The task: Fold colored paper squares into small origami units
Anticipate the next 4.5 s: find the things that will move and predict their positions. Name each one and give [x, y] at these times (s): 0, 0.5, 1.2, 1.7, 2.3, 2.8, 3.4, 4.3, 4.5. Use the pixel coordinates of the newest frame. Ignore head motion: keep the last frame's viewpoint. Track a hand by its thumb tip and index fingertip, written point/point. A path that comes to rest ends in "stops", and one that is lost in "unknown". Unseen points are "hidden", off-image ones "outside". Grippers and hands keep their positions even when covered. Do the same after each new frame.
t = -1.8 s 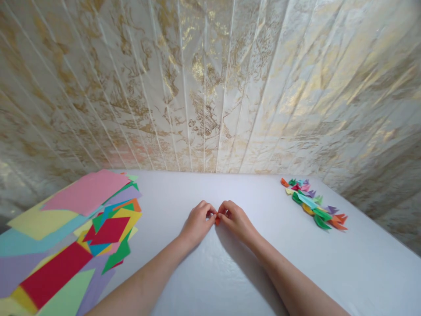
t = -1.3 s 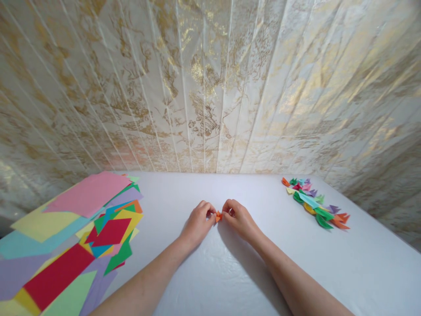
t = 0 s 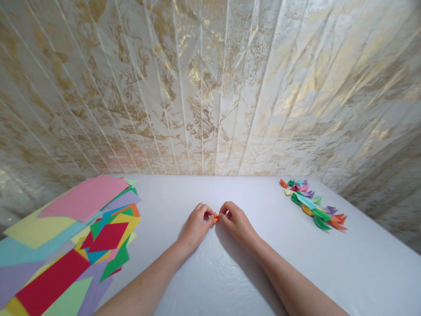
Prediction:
left hand: [212, 217]/[214, 218] [209, 214]/[211, 215] [209, 220]/[211, 215] [211, 219]/[214, 219] [203, 218]/[211, 223] [203, 218]/[213, 219] [212, 223]/[212, 219] [212, 219]/[213, 214] [212, 218]/[215, 215]
right hand: [223, 216]/[221, 217] [225, 213]/[223, 215] [224, 214]/[221, 213] [220, 216]/[220, 220] [225, 209]/[226, 221] [225, 216]/[226, 226] [228, 213]/[223, 216] stops

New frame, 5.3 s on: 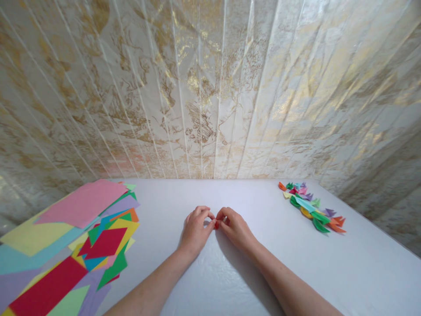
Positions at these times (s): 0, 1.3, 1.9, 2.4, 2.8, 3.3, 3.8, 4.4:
right hand: [220, 222]/[218, 224] [220, 222]/[217, 224] [223, 220]/[220, 220] [222, 219]/[219, 222] [220, 220]/[218, 223] [220, 220]/[220, 223] [218, 220]/[219, 223] [223, 212]/[220, 214]

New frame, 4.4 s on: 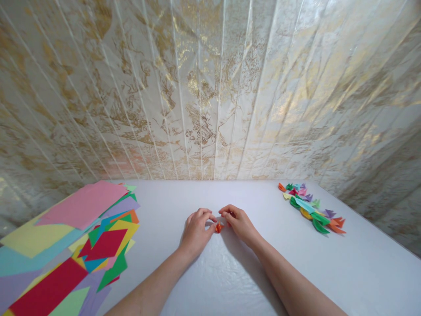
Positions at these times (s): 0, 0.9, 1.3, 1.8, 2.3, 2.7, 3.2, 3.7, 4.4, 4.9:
left hand: [212, 224]/[217, 223] [208, 214]/[211, 217] [202, 217]/[195, 222] [206, 214]/[197, 223] [206, 212]/[197, 223] [207, 212]/[197, 222] [207, 212]/[198, 222] [208, 212]/[198, 222] [208, 214]/[199, 223] [196, 204]/[189, 217]
right hand: [223, 213]/[219, 215] [224, 214]/[220, 217] [223, 213]/[219, 218] [223, 213]/[219, 218] [224, 211]/[220, 217] [226, 208]/[221, 216] [226, 207]/[221, 216] [225, 207]/[221, 215] [224, 208]/[220, 217] [260, 192]/[255, 209]

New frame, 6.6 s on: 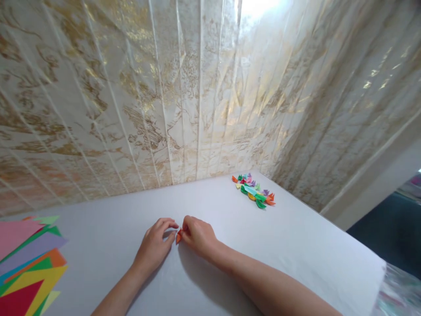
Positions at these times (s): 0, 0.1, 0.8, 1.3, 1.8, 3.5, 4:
small orange origami unit: [179, 236] [191, 229] [280, 202] [280, 206] stops
small red paper square: [15, 303] [15, 303] hidden hidden hidden hidden [177, 217]
left hand: [173, 232]/[177, 230] [172, 230]/[176, 228] [174, 227]/[174, 230] [174, 227]/[175, 230] [162, 228]/[170, 223] unknown
right hand: [184, 232]/[184, 232] [195, 228]/[195, 228] [283, 202]/[283, 203] [285, 200]/[282, 198] [182, 228]/[177, 225] [169, 240]/[167, 243] [182, 217]/[179, 205]

